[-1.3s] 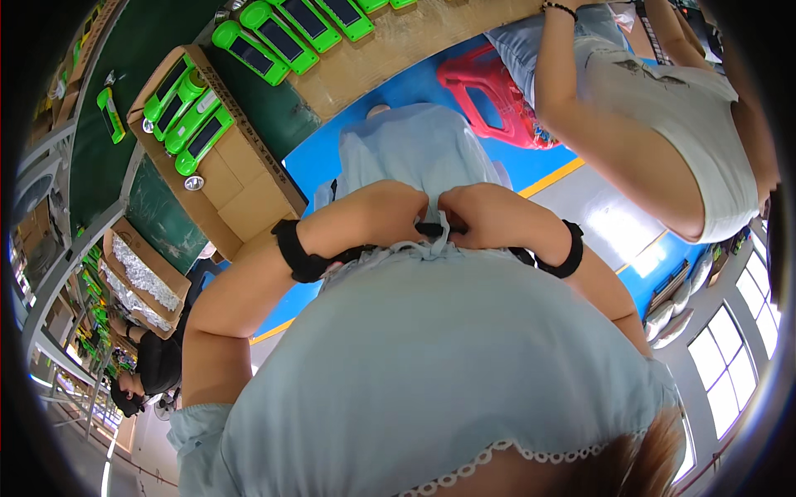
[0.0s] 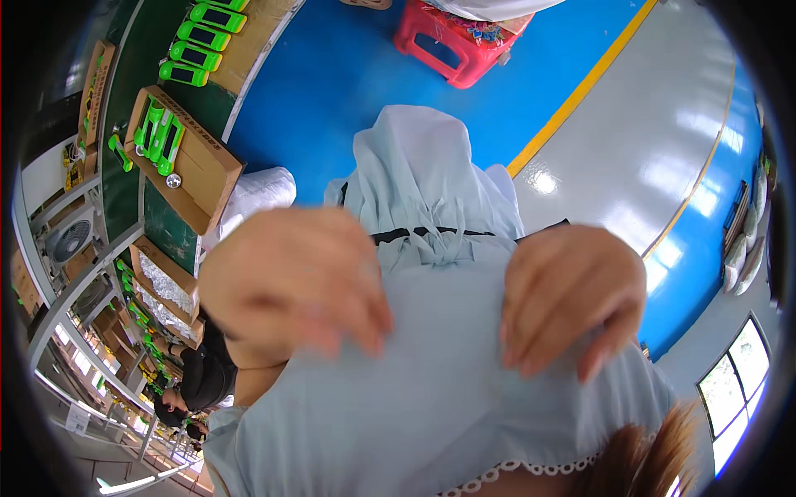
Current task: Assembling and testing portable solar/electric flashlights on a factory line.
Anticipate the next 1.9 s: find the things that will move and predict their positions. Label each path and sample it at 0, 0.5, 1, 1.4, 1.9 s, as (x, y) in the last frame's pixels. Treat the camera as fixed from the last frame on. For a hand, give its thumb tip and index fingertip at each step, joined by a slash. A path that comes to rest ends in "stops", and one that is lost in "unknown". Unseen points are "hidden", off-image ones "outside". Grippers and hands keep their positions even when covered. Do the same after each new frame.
left hand: (342, 340)/(375, 316) (403, 210)/(392, 225) (408, 155)/(373, 170) (402, 135)/(372, 149) (426, 220)/(410, 204)
right hand: (585, 371)/(530, 350) (451, 215)/(422, 210) (442, 171)/(448, 191) (426, 165)/(429, 177) (429, 180)/(411, 174)

